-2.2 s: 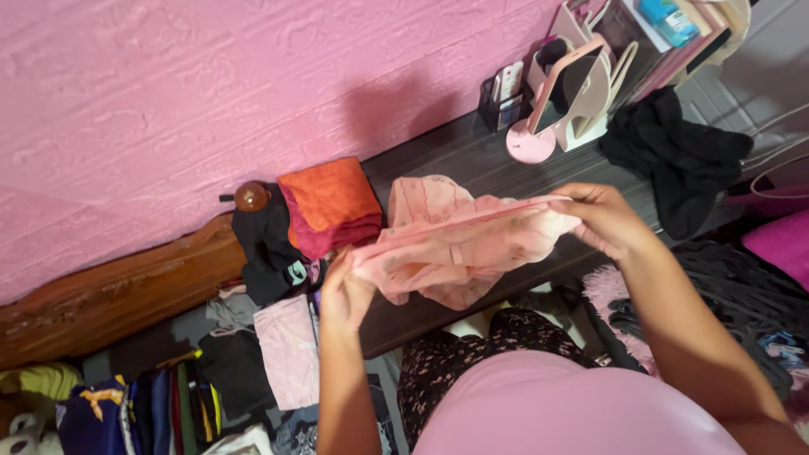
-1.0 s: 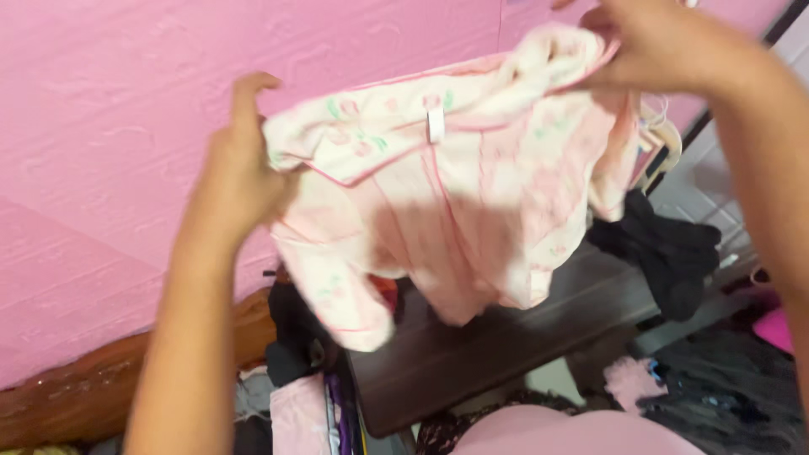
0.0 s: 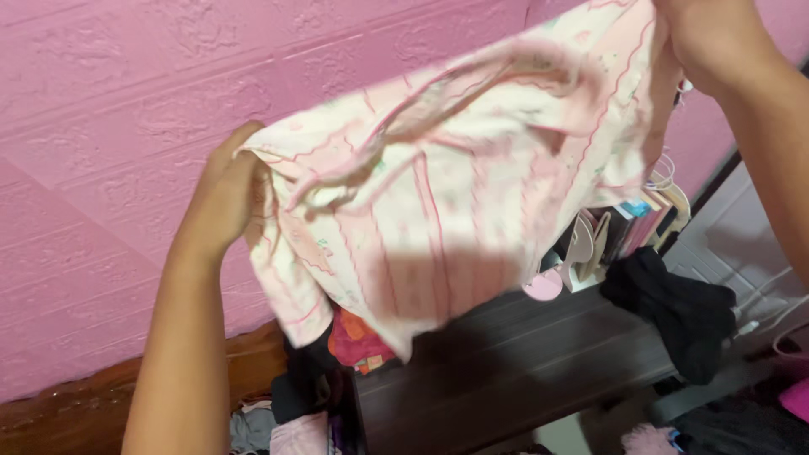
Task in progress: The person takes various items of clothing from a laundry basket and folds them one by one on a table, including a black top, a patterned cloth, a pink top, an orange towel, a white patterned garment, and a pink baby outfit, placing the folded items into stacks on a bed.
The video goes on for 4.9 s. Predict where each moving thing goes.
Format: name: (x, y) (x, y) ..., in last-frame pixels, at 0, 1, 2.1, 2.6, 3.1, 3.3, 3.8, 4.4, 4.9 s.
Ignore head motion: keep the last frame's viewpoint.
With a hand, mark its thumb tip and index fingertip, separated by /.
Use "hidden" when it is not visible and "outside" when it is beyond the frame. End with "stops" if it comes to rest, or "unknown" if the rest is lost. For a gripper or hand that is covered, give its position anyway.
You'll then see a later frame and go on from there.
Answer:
pink and white patterned shirt: (449, 171) (449, 194) (557, 253) (523, 359) (481, 376) (472, 365) (476, 355) (488, 383) (480, 339)
left hand: (254, 154)/(276, 156) (261, 178)/(265, 174) (331, 345)/(327, 323) (266, 416)/(267, 400) (336, 443)/(338, 445) (338, 392)/(332, 387) (355, 341)/(353, 334) (394, 396)/(387, 370) (415, 357)/(414, 346)
right hand: outside/(658, 22) (635, 41)/(647, 28) (560, 177)/(550, 161) (717, 328)/(697, 321) (609, 319)/(606, 323) (573, 304)/(584, 299) (551, 272)/(555, 272) (573, 359)/(595, 334) (603, 311)/(621, 292)

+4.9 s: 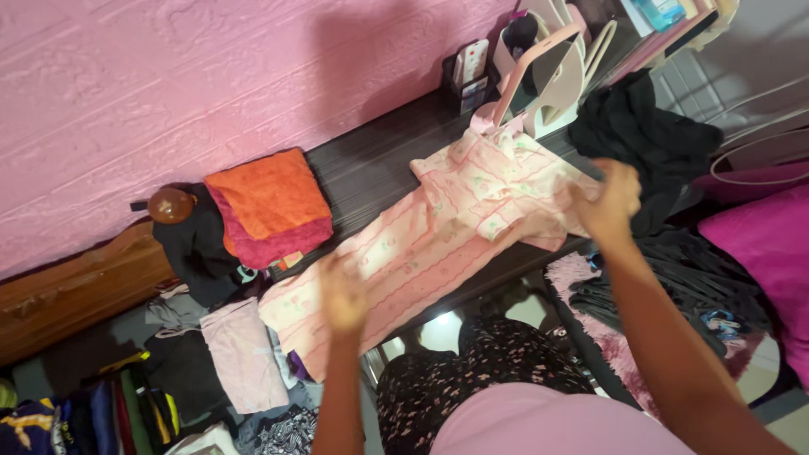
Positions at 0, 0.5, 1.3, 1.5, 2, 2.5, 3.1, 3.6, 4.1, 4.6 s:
pink and white patterned shirt: (430, 240) (413, 251) (427, 255) (481, 245) (421, 257) (433, 251) (375, 274) (386, 263) (353, 344) outside
left hand: (353, 272)/(351, 258) (458, 188)/(455, 182) (507, 233)/(483, 209) (508, 220)/(514, 205) (378, 301)/(359, 291) (434, 250)/(397, 234) (340, 313)/(324, 304) (441, 294)/(407, 274) (334, 392)/(355, 364) outside
right hand: (570, 193)/(596, 171) (551, 194)/(567, 178) (546, 190)/(543, 177) (559, 203)/(566, 177) (483, 250)/(476, 233) (475, 214)/(481, 208) (383, 283)/(361, 265) (389, 236)/(377, 210) (355, 319)/(349, 305) outside

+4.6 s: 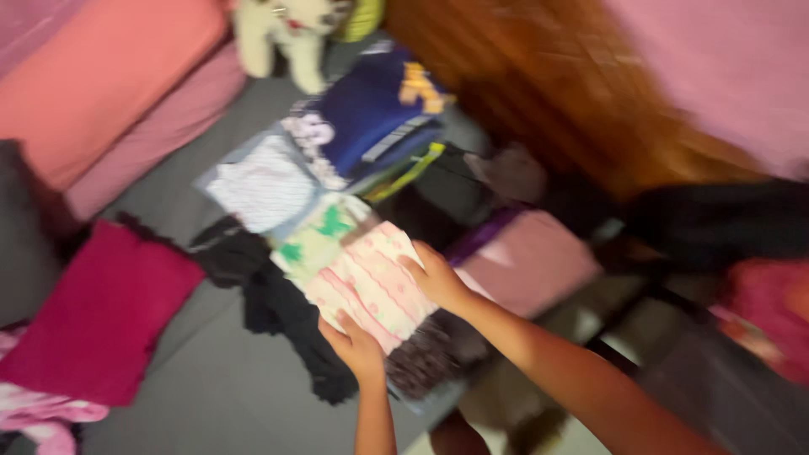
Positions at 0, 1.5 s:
left hand: (343, 315)/(329, 307) outside
right hand: (403, 261)/(406, 250) outside

